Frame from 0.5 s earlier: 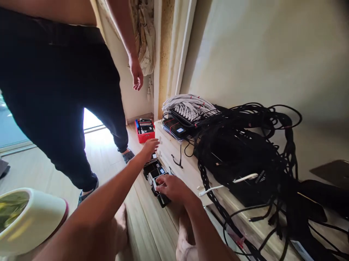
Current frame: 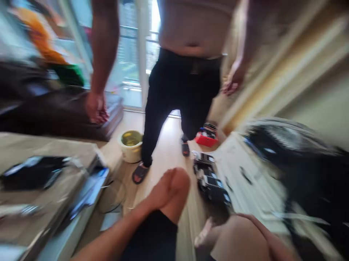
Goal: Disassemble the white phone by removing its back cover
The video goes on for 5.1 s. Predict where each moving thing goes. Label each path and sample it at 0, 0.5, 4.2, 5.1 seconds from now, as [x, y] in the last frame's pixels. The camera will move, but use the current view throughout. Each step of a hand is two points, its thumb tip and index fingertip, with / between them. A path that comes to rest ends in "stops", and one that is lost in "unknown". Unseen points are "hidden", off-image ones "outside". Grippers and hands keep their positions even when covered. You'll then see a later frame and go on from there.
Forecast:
left hand: [177, 188]/[175, 171] [142, 230]/[134, 196] unknown

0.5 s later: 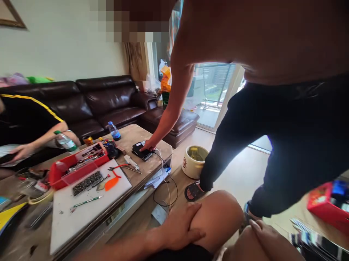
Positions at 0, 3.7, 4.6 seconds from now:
left hand: [207, 238]/[201, 203] [5, 259]/[14, 249] outside

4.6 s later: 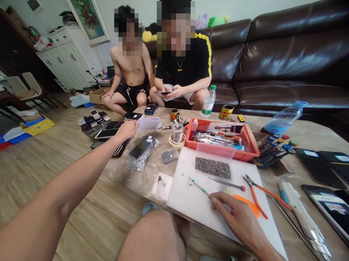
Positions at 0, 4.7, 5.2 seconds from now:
clear plastic bags with black phone parts: [142, 150] [154, 160] [148, 163]
left hand: [140, 124]/[137, 126] [154, 155]/[148, 142] [153, 161]/[148, 144]
right hand: [213, 197]/[209, 200] [223, 201]/[217, 202] [223, 199]/[218, 204]

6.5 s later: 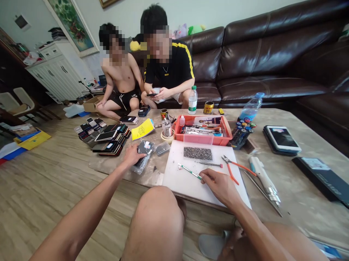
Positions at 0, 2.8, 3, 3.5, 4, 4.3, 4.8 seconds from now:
stack of phones with a white phone on top: [282, 139] [297, 180] [276, 194] [221, 199] [206, 192] [193, 187] [170, 179]
left hand: [145, 154]/[139, 146] [180, 195]/[181, 182] [239, 224]/[225, 197] [207, 190]/[217, 187] [208, 189]/[201, 178] [197, 181]/[189, 174] [172, 173]/[167, 172]
right hand: [202, 174]/[200, 178] [302, 185]/[292, 181] [282, 202]/[270, 196] [218, 215]/[226, 188] [207, 212]/[218, 183] [200, 207]/[203, 177] [184, 194]/[178, 168]

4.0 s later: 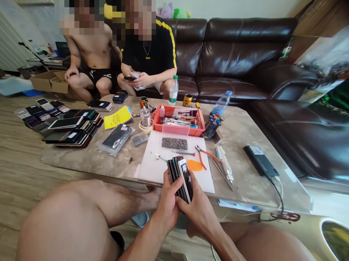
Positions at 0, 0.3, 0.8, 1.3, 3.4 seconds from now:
stack of phones with a white phone on top: [180, 178] [168, 175] [145, 169] [146, 168] [150, 165]
left hand: [182, 176]/[176, 166] [172, 170]/[166, 164] [149, 164]/[143, 163] [124, 145]/[119, 140] [124, 142]/[117, 127]
right hand: [179, 196]/[190, 170] [173, 193]/[178, 165] [159, 183]/[156, 158] [158, 182]/[155, 158] [155, 183]/[155, 158]

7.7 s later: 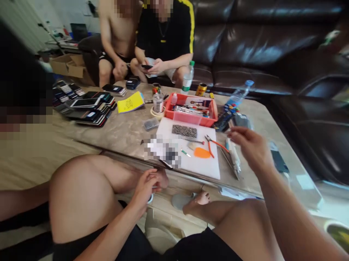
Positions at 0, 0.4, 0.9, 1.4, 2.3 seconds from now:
left hand: [161, 176]/[158, 171] [162, 186]/[162, 176] [173, 210]/[172, 187] [173, 211]/[172, 193] [162, 156]/[155, 158]
right hand: [232, 132]/[229, 129] [163, 163]/[167, 142] [161, 163]/[167, 142] [158, 165]/[167, 144] [170, 171]/[175, 149]

